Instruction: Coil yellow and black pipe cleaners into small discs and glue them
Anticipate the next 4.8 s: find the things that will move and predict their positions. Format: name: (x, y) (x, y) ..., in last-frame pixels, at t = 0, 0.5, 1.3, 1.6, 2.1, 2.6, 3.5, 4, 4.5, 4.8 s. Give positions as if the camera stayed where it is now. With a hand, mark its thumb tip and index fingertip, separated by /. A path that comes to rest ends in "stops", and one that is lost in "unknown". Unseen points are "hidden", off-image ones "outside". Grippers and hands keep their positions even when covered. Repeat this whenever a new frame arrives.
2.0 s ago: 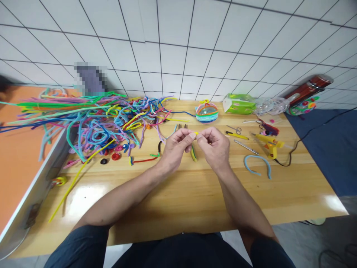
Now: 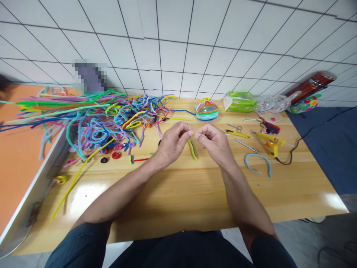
left hand: (194, 133)/(191, 136) (193, 127)/(189, 133) (192, 125)/(186, 131) (192, 126)/(185, 131) (188, 127)/(184, 134) (194, 130)/(190, 134) (190, 129)/(186, 134) (192, 131)/(188, 134) (188, 130)/(185, 134) (188, 130)/(187, 133)
right hand: (194, 135)/(197, 138) (191, 132)/(193, 135) (189, 135)/(189, 128) (189, 135)/(187, 126) (187, 137)/(186, 129) (192, 132)/(190, 130) (190, 135)/(189, 130) (191, 132)/(190, 126) (189, 134)/(188, 131) (190, 133)/(191, 129)

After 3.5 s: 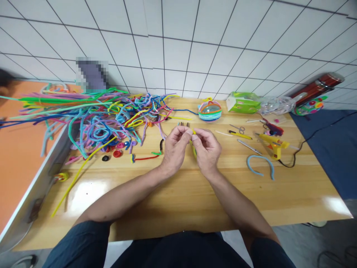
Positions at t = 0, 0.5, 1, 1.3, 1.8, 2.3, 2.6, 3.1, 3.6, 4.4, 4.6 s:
small coiled yellow pipe cleaner: (194, 132) (194, 130) (191, 133) (193, 130) (197, 132) (197, 132) (194, 130) (194, 134) (194, 143) (194, 134) (194, 131)
left hand: (193, 129)/(189, 134) (196, 131)/(191, 134) (190, 130)/(188, 133) (191, 129)/(189, 133) (194, 133)/(192, 135) (196, 133)/(193, 135) (192, 129)/(190, 131) (194, 133)/(190, 136) (191, 141)/(195, 141) (197, 136)/(191, 136) (197, 133)/(190, 133)
right hand: (192, 135)/(191, 130) (194, 132)/(193, 126) (192, 133)/(190, 131) (193, 133)/(194, 128) (195, 135)/(197, 127) (195, 134)/(196, 127) (200, 128)/(200, 127) (210, 127)/(190, 126) (214, 122)/(187, 125) (204, 127)/(199, 122) (196, 130)/(199, 125)

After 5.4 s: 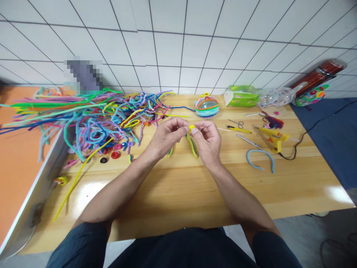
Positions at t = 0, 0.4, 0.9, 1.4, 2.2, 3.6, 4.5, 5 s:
small coiled yellow pipe cleaner: (192, 128) (194, 128) (193, 129) (192, 128) (191, 133) (193, 141) (186, 136) (188, 138)
yellow hot glue gun: (274, 135) (274, 135) (274, 135) (274, 135) (274, 135) (267, 129) (246, 109) (208, 120)
left hand: (194, 130)/(188, 129) (193, 128)/(187, 129) (194, 129)/(188, 130) (193, 129)/(186, 131) (200, 132)/(189, 133) (195, 140)/(189, 144) (185, 136)/(183, 139) (185, 138)/(185, 141)
right hand: (191, 128)/(195, 126) (190, 129)/(193, 128) (191, 130)/(193, 127) (186, 132)/(192, 124) (192, 130)/(189, 128) (263, 133)/(267, 136) (241, 118)/(246, 116) (208, 129)/(213, 123)

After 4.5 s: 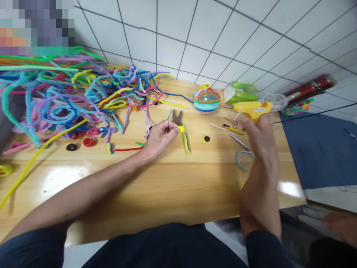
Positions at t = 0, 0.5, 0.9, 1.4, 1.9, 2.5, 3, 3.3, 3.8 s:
yellow hot glue gun: (253, 109) (209, 115) (207, 117) stops
right hand: (241, 118)/(246, 117) (205, 124)/(210, 119) (208, 125)/(210, 119) (207, 126)/(209, 121) (207, 127)/(210, 124) stops

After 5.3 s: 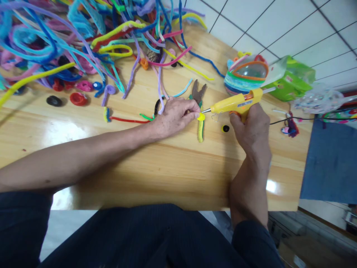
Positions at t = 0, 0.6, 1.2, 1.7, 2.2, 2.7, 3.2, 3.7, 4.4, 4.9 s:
yellow hot glue gun: (239, 103) (238, 103) (241, 103) (241, 103) (242, 103) (312, 119) (287, 114) (280, 108) (291, 106) (291, 106)
right hand: (231, 113)/(235, 110) (231, 114)/(235, 111) (232, 113)/(237, 110) (233, 113)/(239, 112) (231, 112)/(238, 113) (291, 124)/(304, 122) (276, 120)/(282, 118) (266, 116)/(276, 112) (210, 119)/(210, 118) (201, 119)/(199, 121)

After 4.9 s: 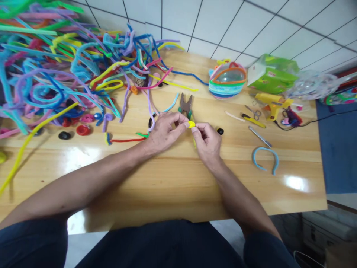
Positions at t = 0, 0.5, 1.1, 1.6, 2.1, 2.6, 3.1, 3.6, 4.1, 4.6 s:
right hand: (193, 128)/(192, 130) (191, 129)/(190, 134) (194, 128)/(202, 112) (193, 128)/(190, 133) stops

